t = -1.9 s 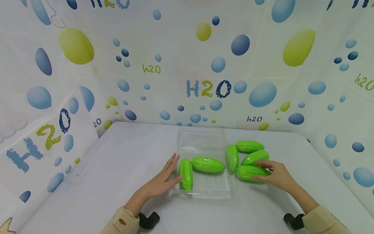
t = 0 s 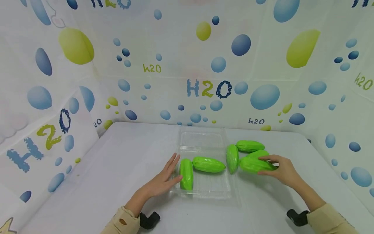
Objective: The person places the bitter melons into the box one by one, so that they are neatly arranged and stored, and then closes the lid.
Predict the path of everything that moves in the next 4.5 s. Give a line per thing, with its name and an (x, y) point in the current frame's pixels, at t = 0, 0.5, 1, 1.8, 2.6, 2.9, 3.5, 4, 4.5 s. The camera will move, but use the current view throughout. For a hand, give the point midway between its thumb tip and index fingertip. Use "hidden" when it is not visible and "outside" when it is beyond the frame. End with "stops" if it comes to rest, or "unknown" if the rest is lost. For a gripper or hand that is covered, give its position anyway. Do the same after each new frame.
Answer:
green bitter melon: (257, 165) (256, 163) (249, 164) (236, 164) (225, 164) (222, 163) (215, 166) (213, 166) (211, 169)
right hand: (254, 166) (253, 163) (245, 164) (233, 164) (221, 164) (218, 164) (211, 165) (208, 165) (206, 169)

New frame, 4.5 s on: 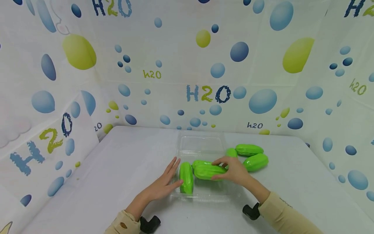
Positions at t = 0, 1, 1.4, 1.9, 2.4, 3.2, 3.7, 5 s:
right hand: (206, 172) (205, 178) (206, 174) (211, 166) (216, 164) (234, 160) (240, 158) (250, 159)

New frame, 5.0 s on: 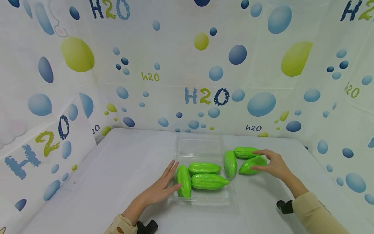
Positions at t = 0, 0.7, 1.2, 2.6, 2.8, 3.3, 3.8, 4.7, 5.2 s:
green bitter melon: (253, 165) (253, 165) (253, 165) (253, 166) (254, 166) (255, 163) (253, 162) (243, 162) (239, 162)
right hand: (248, 161) (249, 162) (249, 163) (249, 164) (250, 164) (252, 162) (251, 161) (241, 161) (236, 161)

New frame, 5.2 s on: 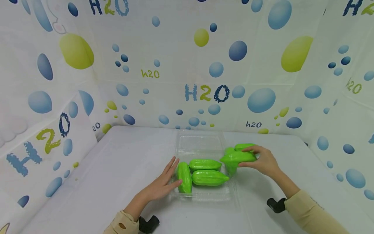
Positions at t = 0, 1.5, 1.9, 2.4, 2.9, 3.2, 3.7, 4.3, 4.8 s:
green bitter melon: (239, 159) (222, 167) (216, 172) (211, 180) (208, 184) stops
right hand: (236, 158) (219, 166) (213, 171) (208, 179) (205, 184) (205, 185) (207, 179) (216, 166) (227, 157)

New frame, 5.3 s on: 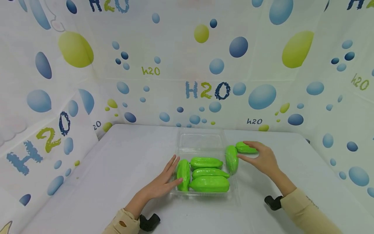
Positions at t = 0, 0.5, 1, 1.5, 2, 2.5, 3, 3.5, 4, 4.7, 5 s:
green bitter melon: (248, 148) (248, 148) (248, 148) (248, 148) (249, 147) (248, 147) (250, 144) (248, 142) (243, 141) (230, 142) (222, 146)
right hand: (237, 150) (242, 146) (244, 144) (244, 144) (244, 144) (245, 145) (248, 143) (247, 140) (242, 139) (228, 140) (220, 143)

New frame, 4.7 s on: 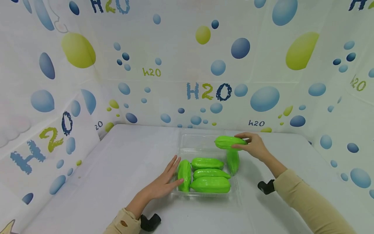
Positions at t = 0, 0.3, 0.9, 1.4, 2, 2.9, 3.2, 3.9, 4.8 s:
green bitter melon: (231, 143) (223, 146) (212, 154) (206, 160) (204, 163) stops
right hand: (229, 141) (221, 144) (210, 152) (202, 158) (201, 159) (210, 151) (216, 148) (230, 146) (231, 150)

